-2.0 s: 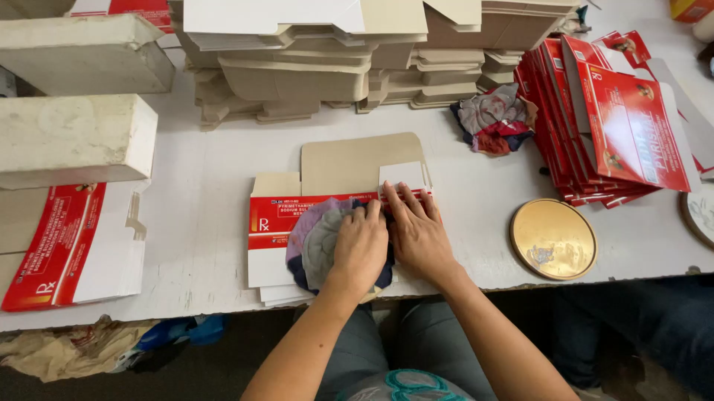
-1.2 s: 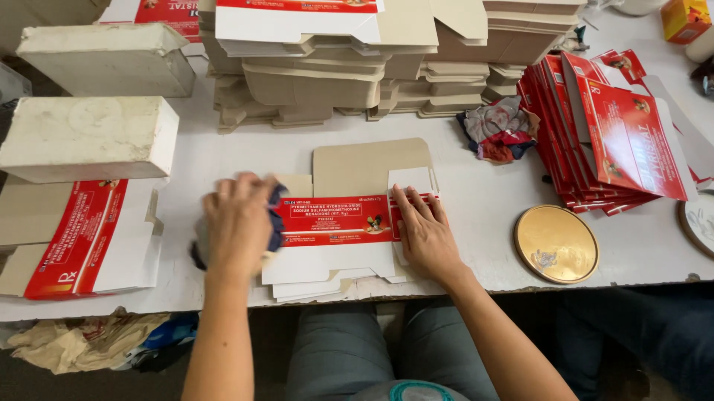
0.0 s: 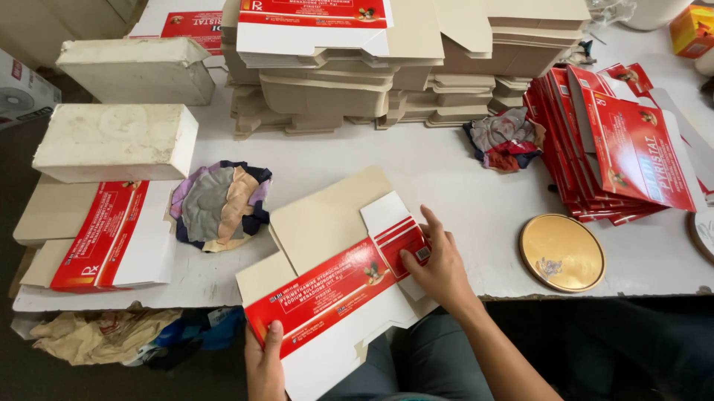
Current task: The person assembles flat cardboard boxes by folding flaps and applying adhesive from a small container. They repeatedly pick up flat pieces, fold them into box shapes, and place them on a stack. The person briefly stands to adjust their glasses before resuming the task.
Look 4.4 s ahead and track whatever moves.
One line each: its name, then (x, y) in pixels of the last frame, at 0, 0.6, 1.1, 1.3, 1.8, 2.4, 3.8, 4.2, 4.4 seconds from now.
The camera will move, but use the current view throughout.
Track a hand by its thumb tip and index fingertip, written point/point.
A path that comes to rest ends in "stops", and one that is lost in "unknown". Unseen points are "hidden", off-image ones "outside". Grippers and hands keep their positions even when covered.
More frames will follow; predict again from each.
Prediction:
stack of folded red and white cartons: (338, 281) (426, 226) (397, 214) (389, 229) (382, 225) (380, 219) (383, 222) (383, 217) (379, 217)
left hand: (273, 321)/(269, 307) (330, 248)/(321, 225) (317, 227)/(302, 213) (323, 237)/(297, 204) (355, 229)/(340, 213) (364, 237)/(341, 213) (366, 239)/(349, 208) (419, 224)/(414, 197) (424, 236)/(418, 203)
right hand: (405, 253)/(426, 206) (492, 239)/(492, 225) (469, 215)/(531, 162) (445, 223)/(486, 175) (408, 250)/(437, 194) (402, 262)/(429, 195) (403, 271)/(427, 199) (418, 247)/(433, 194) (431, 239)/(431, 192)

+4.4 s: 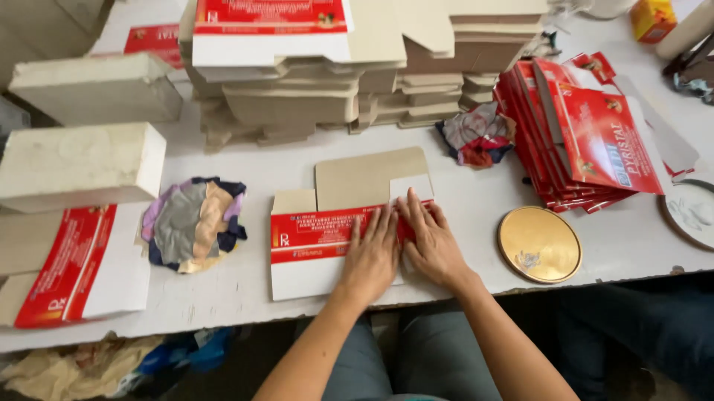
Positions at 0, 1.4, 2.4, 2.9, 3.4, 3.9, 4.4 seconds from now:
stack of folded red and white cartons: (355, 226) (354, 216) (351, 211) (363, 281) (396, 277) hidden hidden
red and white carton blank: (324, 25) (324, 25) outside (348, 213) (392, 206) (406, 207) (416, 204)
left hand: (402, 241)/(393, 209) (396, 219)/(383, 192) (394, 214)/(382, 189) (385, 209)/(372, 186) (295, 194)/(295, 181) (346, 214)/(333, 202) (358, 218)/(345, 205)
right hand: (408, 244)/(404, 197) (500, 82)/(549, 29) (346, 47)/(325, 11) (417, 271)/(403, 238) (419, 236)/(417, 197) (427, 235)/(430, 192) (429, 237)/(435, 195)

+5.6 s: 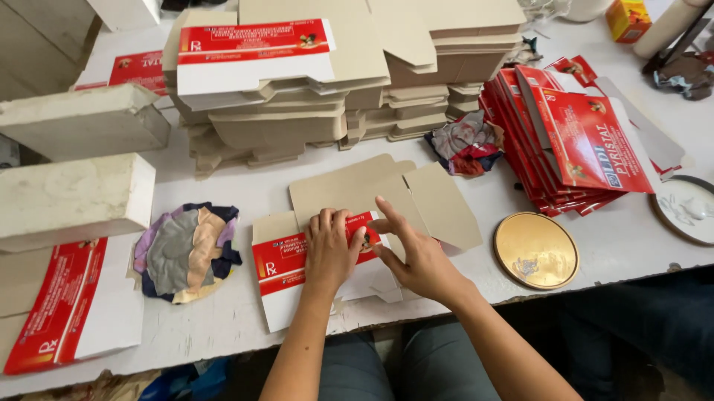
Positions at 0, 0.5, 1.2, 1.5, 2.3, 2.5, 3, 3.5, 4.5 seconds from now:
left hand: (364, 231)/(349, 216) (360, 229)/(348, 217) (359, 229)/(347, 217) (358, 231)/(347, 217) (357, 230)/(345, 216) (355, 229)/(343, 216) (351, 222)/(341, 211) stops
right hand: (376, 249)/(382, 195) (378, 229)/(379, 193) (376, 222)/(377, 190) (374, 223)/(376, 191) (374, 222)/(371, 195) (372, 221)/(368, 197) (408, 202)/(409, 171) (438, 166)/(441, 142) (435, 149)/(446, 145)

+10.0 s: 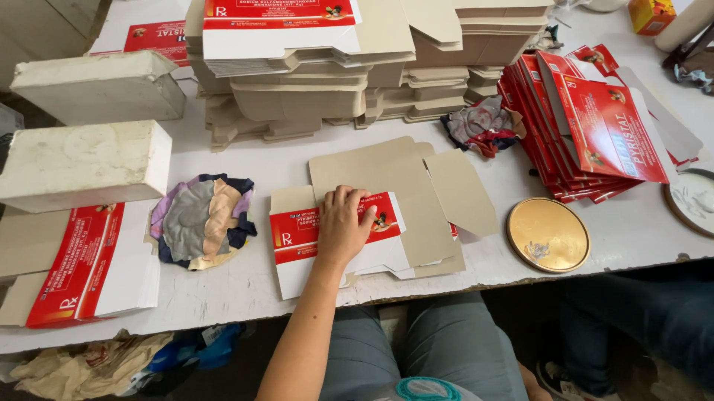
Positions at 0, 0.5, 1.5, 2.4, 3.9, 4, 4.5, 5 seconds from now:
red and white carton blank: (377, 213) (373, 212) (374, 214) (376, 224) (384, 222) (383, 221) (387, 227) (389, 223)
left hand: (372, 208)/(365, 197) (370, 208)/(362, 197) (375, 214)/(363, 200) (359, 226)/(339, 197) (359, 226)/(350, 196) (360, 225)/(350, 196) (366, 228)/(356, 200) (367, 226)/(359, 200)

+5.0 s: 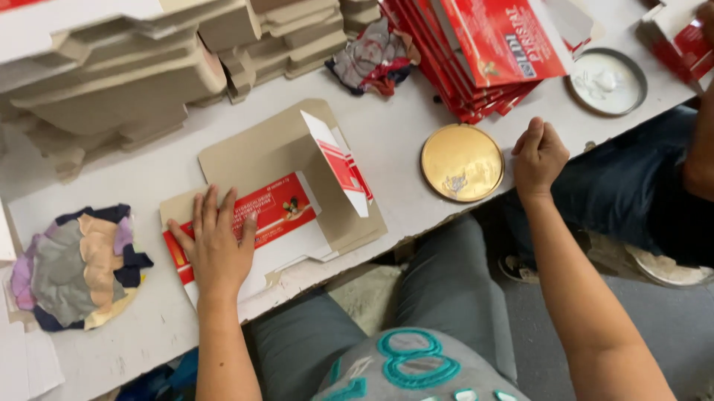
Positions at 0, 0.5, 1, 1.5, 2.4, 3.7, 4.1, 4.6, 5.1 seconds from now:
red and white carton blank: (277, 204) (282, 197) (281, 213) (278, 212) (253, 216) (262, 233) (262, 224) (213, 213) (213, 213)
left hand: (252, 217)/(232, 191) (263, 210)/(244, 186) (269, 226)/(247, 203) (259, 224)/(235, 194) (244, 224)/(228, 197) (247, 236)/(228, 217) (272, 210)/(246, 191) (396, 342)/(367, 345) outside
right hand: (538, 117)/(522, 143) (546, 119)/(539, 138) (521, 118)/(533, 125) (521, 130)/(537, 138) (501, 122)/(505, 114) (476, 144)/(478, 139) (462, 125)/(469, 123) (462, 139)/(465, 138) (392, 315)/(385, 308)

